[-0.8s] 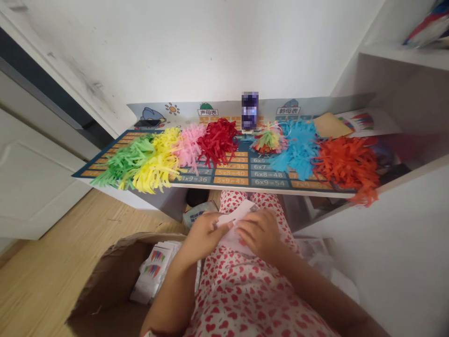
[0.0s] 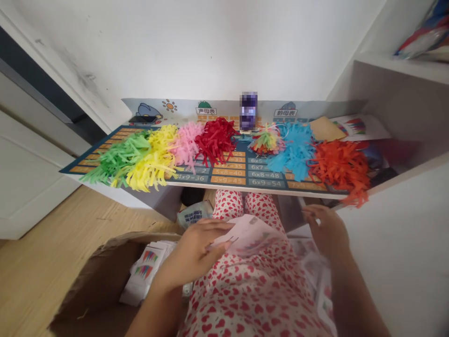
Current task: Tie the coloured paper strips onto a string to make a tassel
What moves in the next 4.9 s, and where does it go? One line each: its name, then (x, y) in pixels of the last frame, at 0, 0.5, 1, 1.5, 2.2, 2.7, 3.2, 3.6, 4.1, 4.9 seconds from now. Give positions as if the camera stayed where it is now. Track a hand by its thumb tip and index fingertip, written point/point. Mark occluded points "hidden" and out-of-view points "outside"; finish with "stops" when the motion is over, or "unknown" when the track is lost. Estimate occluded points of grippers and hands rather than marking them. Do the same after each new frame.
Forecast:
white printed packaging envelope: (247, 235) (250, 233) (255, 246) (267, 250) (249, 233) (247, 233) (241, 236) (251, 233) (262, 255) (280, 229)
left hand: (232, 247)/(239, 239) (236, 265)/(249, 240) (241, 262)/(252, 259) (250, 262)/(260, 261) (245, 228)/(250, 230) (248, 235)/(246, 233) (247, 239)/(244, 232) (249, 242)/(246, 237) (245, 249)/(251, 251) (243, 206)/(248, 196)
right hand: (304, 214)/(299, 211) (265, 229)/(260, 230) (300, 224)/(298, 221) (264, 235)/(255, 230) (258, 223)/(261, 229) (258, 230)/(252, 228) (249, 230)/(252, 233) (286, 201)/(281, 200) (283, 272)/(271, 260) (296, 229)/(286, 223)

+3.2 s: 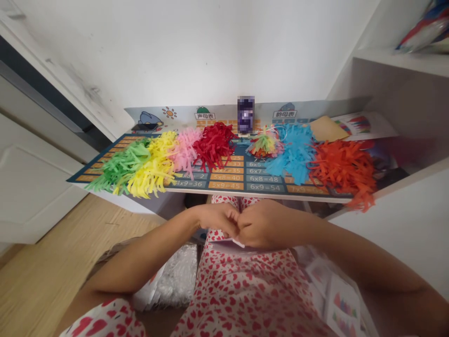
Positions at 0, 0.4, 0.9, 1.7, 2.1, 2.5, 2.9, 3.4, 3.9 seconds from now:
white printed packaging envelope: (235, 244) (246, 242) (255, 266) (276, 238) (285, 237) (278, 241) (274, 237) (254, 236) (252, 238)
left hand: (240, 248)/(239, 240) (242, 251)/(240, 245) (238, 259)/(245, 261) (237, 214)/(243, 202) (261, 234)/(252, 209) (249, 238)/(248, 223) (251, 238)/(249, 225) (232, 237)/(226, 233) (231, 241)/(224, 237)
right hand: (242, 239)/(247, 242) (282, 208)/(277, 206) (275, 285)/(263, 272) (293, 237)/(282, 231) (301, 234)/(294, 228) (298, 234)/(290, 230) (298, 233)/(283, 224) (296, 253)/(291, 226) (293, 245)/(296, 244)

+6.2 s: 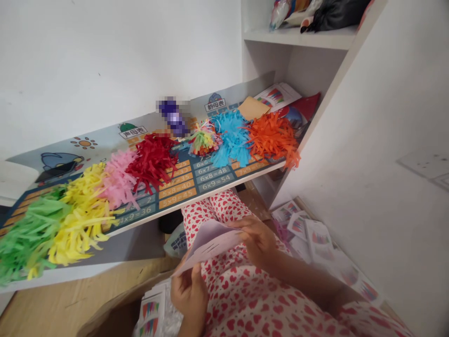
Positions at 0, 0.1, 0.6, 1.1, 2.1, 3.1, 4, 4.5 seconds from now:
white printed packaging envelope: (211, 243) (210, 243) (210, 248) (216, 243) (205, 249) (210, 250) (222, 249) (219, 246)
left hand: (196, 262)/(190, 259) (194, 262)/(189, 259) (190, 267)/(185, 266) (196, 267)/(191, 262) (179, 269)/(172, 265) (195, 264)/(184, 267) (206, 273)/(200, 268) (207, 269)/(194, 268)
right hand: (243, 234)/(242, 233) (242, 236)/(241, 236) (246, 248)/(242, 242) (244, 238)/(247, 235) (236, 232)/(222, 231) (253, 257)/(248, 253) (250, 234)/(244, 236) (245, 228)/(254, 223)

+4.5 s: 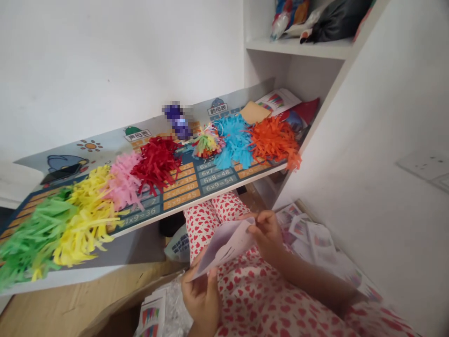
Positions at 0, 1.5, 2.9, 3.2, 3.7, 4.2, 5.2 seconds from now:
white printed packaging envelope: (224, 245) (236, 241) (235, 248) (214, 271) (188, 219) (192, 201) (193, 206)
left hand: (212, 269)/(199, 267) (213, 275)/(199, 272) (207, 283)/(196, 280) (176, 311)/(178, 306) (173, 285)/(167, 278) (200, 248)/(202, 250) (208, 247)/(197, 248)
right hand: (251, 227)/(259, 223) (256, 218)/(262, 222) (258, 222)/(261, 224) (254, 234)/(253, 235) (239, 237)/(235, 236) (226, 224)/(234, 224) (223, 227)/(232, 210)

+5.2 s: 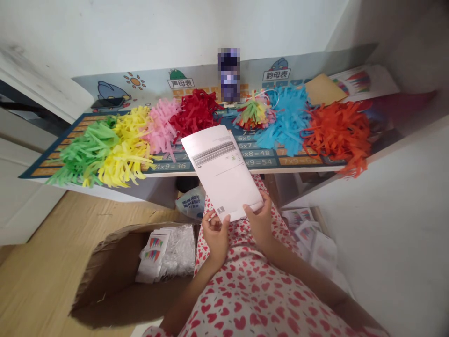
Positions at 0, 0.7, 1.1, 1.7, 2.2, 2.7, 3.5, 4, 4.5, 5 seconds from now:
white printed packaging envelope: (222, 173) (216, 177) (215, 179) (210, 179) (211, 177) (210, 179) (228, 167) (231, 156) (222, 159) (226, 219)
left hand: (227, 216)/(215, 213) (234, 214)/(220, 208) (234, 213)/(219, 206) (225, 212)/(219, 207) (230, 216)/(218, 210) (227, 216)/(219, 210) (228, 214)/(218, 206) (225, 202)/(225, 205) unknown
right hand: (247, 204)/(259, 192) (244, 208)/(256, 195) (243, 209)/(256, 196) (241, 212)/(255, 196) (247, 211)/(253, 198) (250, 214)/(254, 204) (250, 210)/(250, 209) (246, 217)/(255, 200) (250, 212)/(245, 201) (250, 215)/(248, 198)

